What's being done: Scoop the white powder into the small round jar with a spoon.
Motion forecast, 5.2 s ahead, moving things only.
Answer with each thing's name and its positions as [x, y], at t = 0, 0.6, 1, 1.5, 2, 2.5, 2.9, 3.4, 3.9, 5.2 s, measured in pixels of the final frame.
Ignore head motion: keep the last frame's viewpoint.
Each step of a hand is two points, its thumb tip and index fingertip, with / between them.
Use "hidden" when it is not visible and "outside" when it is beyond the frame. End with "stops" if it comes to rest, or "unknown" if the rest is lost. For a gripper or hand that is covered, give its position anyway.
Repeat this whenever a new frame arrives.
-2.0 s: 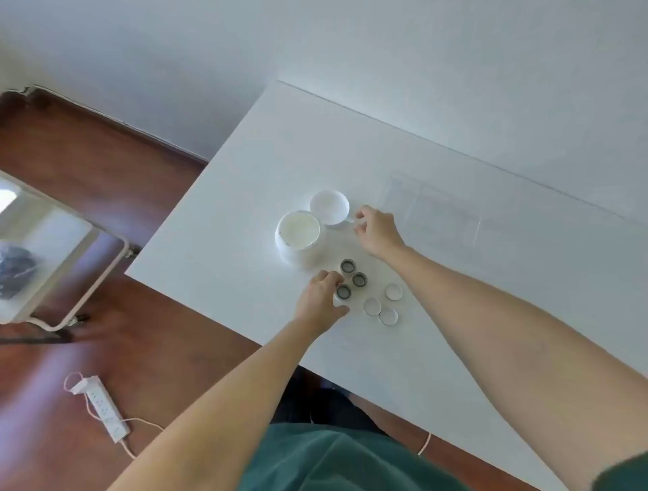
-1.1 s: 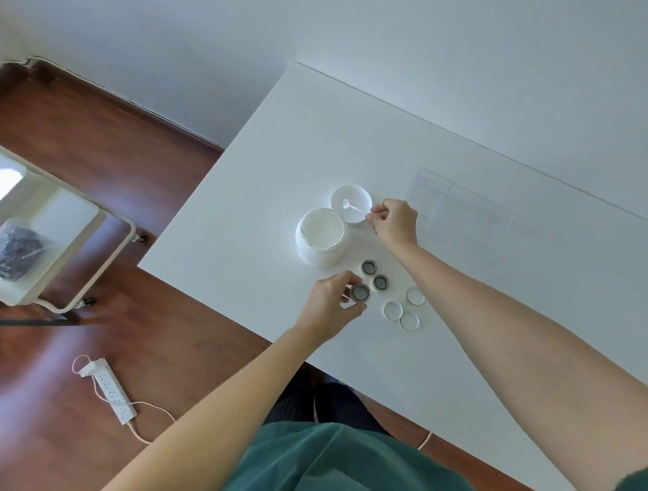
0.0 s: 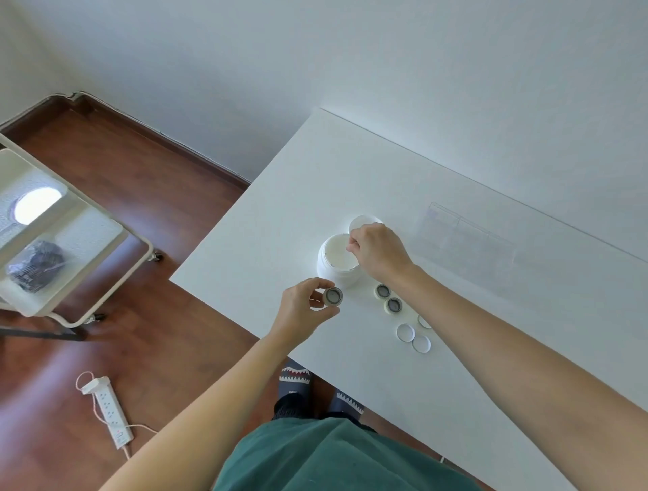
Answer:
small round jar: [333, 296] [331, 293] [326, 280] [335, 252] [340, 249] [339, 246] [341, 244] [333, 245] [314, 253] [323, 251]
small white plastic spoon: [346, 250] [346, 253] [355, 243] [360, 232] [361, 238] [350, 240] [354, 243] [366, 232] [348, 251] [365, 239]
left hand: [335, 311]/[333, 291] [333, 308]/[331, 288] [331, 292]/[328, 273] [340, 266]/[335, 248] [346, 263]/[340, 244] [345, 260]/[337, 245] [348, 258]/[340, 243] [340, 259]/[333, 241] [322, 266]/[314, 249] [329, 266]/[323, 248]
right hand: [351, 241]/[359, 250] [353, 240]/[366, 251] [375, 232]/[383, 249] [382, 218]/[382, 236] [380, 221]/[387, 239] [356, 230]/[361, 241] [367, 239]/[370, 246] [389, 222]/[385, 233] [360, 236]/[361, 245] [387, 233]/[396, 248]

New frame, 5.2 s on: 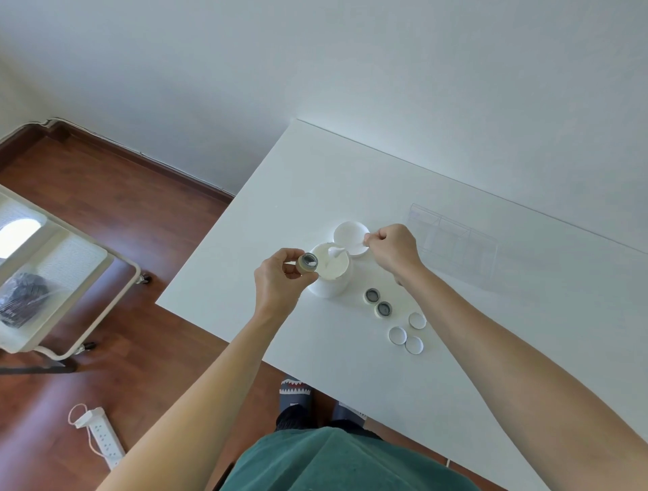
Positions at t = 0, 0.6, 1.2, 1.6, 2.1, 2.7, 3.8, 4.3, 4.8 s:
small round jar: [308, 262] [326, 256] [328, 259] [328, 258] [314, 258] [297, 264] [309, 262] [327, 254] [329, 253]
small white plastic spoon: [348, 246] [348, 245] [337, 250] [335, 247] [351, 229] [328, 258] [352, 243] [348, 241] [344, 241]
left hand: [315, 276]/[307, 259] [332, 271]/[327, 251] [336, 273]/[329, 256] [336, 272]/[327, 256] [321, 271]/[313, 254] [307, 278]/[297, 260] [315, 275]/[310, 256] [331, 270]/[326, 247] [336, 269]/[332, 249]
right hand: [370, 239]/[380, 253] [373, 232]/[378, 246] [347, 228]/[349, 246] [347, 225]/[347, 237] [375, 216]/[370, 233] [336, 247]/[345, 257] [374, 228]/[371, 244] [370, 224]/[375, 239] [357, 219]/[369, 240]

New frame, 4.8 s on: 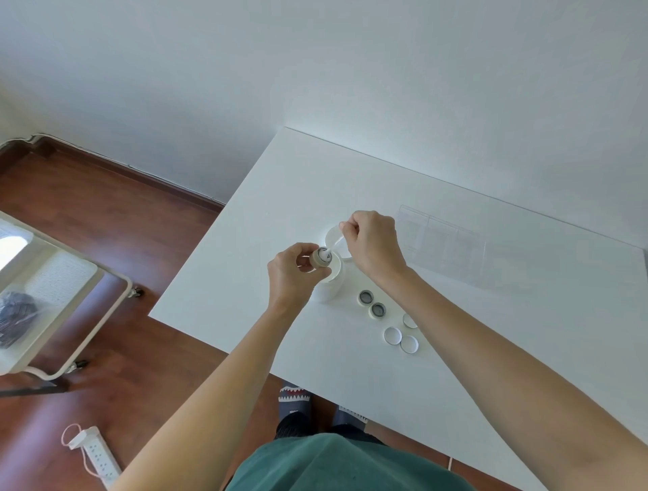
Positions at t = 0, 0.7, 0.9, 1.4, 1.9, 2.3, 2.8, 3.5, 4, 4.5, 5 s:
small round jar: [321, 257] [320, 252] [321, 251] [320, 249] [309, 252] [305, 258] [304, 258] [309, 260] [321, 257] [323, 254] [323, 249]
small white plastic spoon: [335, 244] [333, 250] [335, 250] [336, 247] [348, 233] [326, 259] [330, 259] [347, 240] [336, 246] [332, 244] [338, 248]
left hand: [328, 272]/[323, 252] [331, 263]/[321, 251] [332, 261]/[322, 248] [329, 262]/[321, 246] [316, 267]/[308, 247] [314, 273]/[305, 252] [312, 272]/[304, 253] [317, 274]/[307, 255] [327, 272]/[319, 249] [332, 268]/[322, 250] [332, 264]/[324, 247]
right hand: [347, 222]/[359, 242] [340, 242]/[346, 251] [344, 242]/[349, 250] [353, 239]/[354, 242] [373, 222]/[370, 233] [334, 246]/[342, 254] [340, 248]/[351, 260] [371, 228]/[369, 245] [358, 225]/[366, 242] [338, 231]/[346, 245] [356, 247]/[355, 247]

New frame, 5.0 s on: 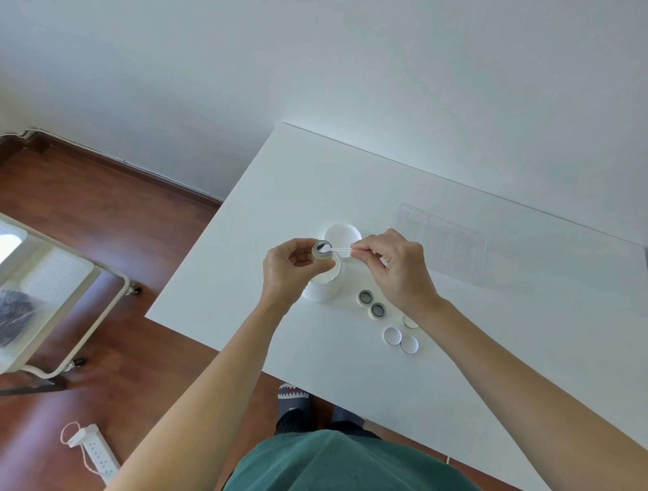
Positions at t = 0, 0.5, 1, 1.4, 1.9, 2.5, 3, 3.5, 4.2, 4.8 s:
small round jar: [322, 250] [317, 252] [293, 256] [289, 257] [291, 258] [313, 260] [318, 257] [316, 251] [316, 251] [293, 260]
small white plastic spoon: [337, 249] [342, 242] [330, 253] [322, 263] [331, 261] [334, 246] [329, 245] [326, 248] [331, 242] [329, 253]
left hand: [332, 265]/[323, 247] [327, 267]/[318, 249] [304, 268]/[292, 251] [301, 270]/[289, 253] [301, 270]/[291, 253] [322, 274]/[313, 252] [328, 271]/[319, 252] [327, 262]/[316, 250] [325, 263]/[315, 248] [305, 272]/[294, 255]
right hand: [356, 249]/[355, 248] [365, 237]/[363, 240] [337, 243]/[346, 254] [326, 251]/[336, 262] [351, 246]/[358, 261] [356, 223]/[364, 244] [345, 222]/[355, 239] [333, 241]/[335, 249] [350, 230]/[347, 238] [339, 244]/[347, 258]

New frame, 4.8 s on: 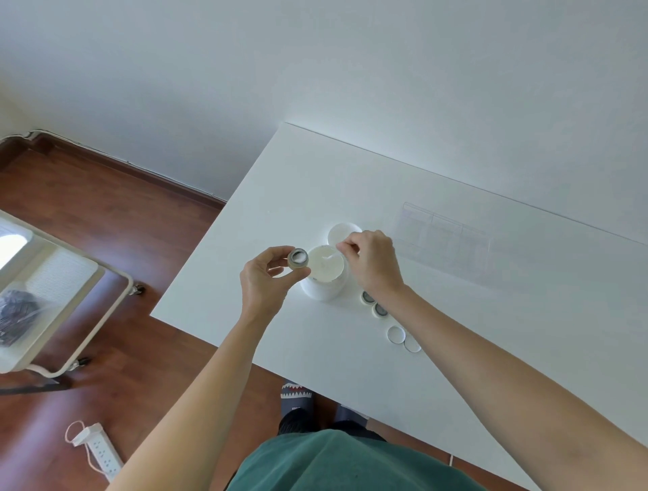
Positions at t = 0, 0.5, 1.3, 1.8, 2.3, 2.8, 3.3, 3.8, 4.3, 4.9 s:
small round jar: [298, 258] [291, 260] [319, 257] [324, 256] [324, 257] [324, 256] [317, 255] [295, 257] [300, 259] [318, 249]
small white plastic spoon: [333, 252] [326, 263] [342, 236] [340, 240] [339, 245] [340, 243] [348, 229] [328, 263] [348, 248] [337, 240]
left hand: [309, 271]/[299, 254] [302, 272]/[292, 256] [328, 273]/[318, 255] [331, 272]/[324, 251] [331, 274]/[324, 254] [330, 273]/[324, 252] [324, 273]/[317, 252] [307, 271]/[295, 252] [310, 273]/[298, 256] [332, 260]/[313, 250]
right hand: [343, 243]/[351, 257] [334, 247]/[344, 262] [366, 219]/[361, 233] [363, 225]/[359, 235] [361, 227]/[357, 236] [367, 229]/[359, 232] [374, 218]/[367, 222] [337, 253]/[350, 270] [369, 241]/[366, 253] [361, 231]/[357, 242]

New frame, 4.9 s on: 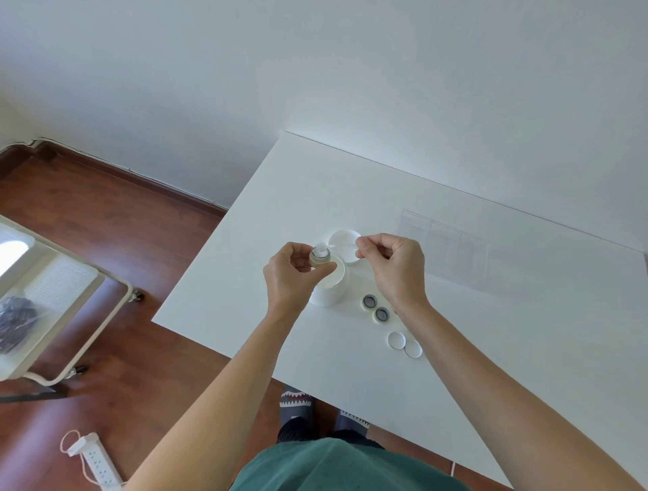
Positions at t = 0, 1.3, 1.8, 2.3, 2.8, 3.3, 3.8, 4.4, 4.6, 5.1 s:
right hand: [362, 237]/[358, 248] [368, 235]/[363, 234] [367, 235]/[363, 234] [360, 241]/[356, 244] [370, 236]/[367, 237] [359, 244]/[360, 252] [360, 226]/[357, 236] [355, 247]/[355, 242] [354, 251]/[354, 246] [370, 249]/[368, 245]

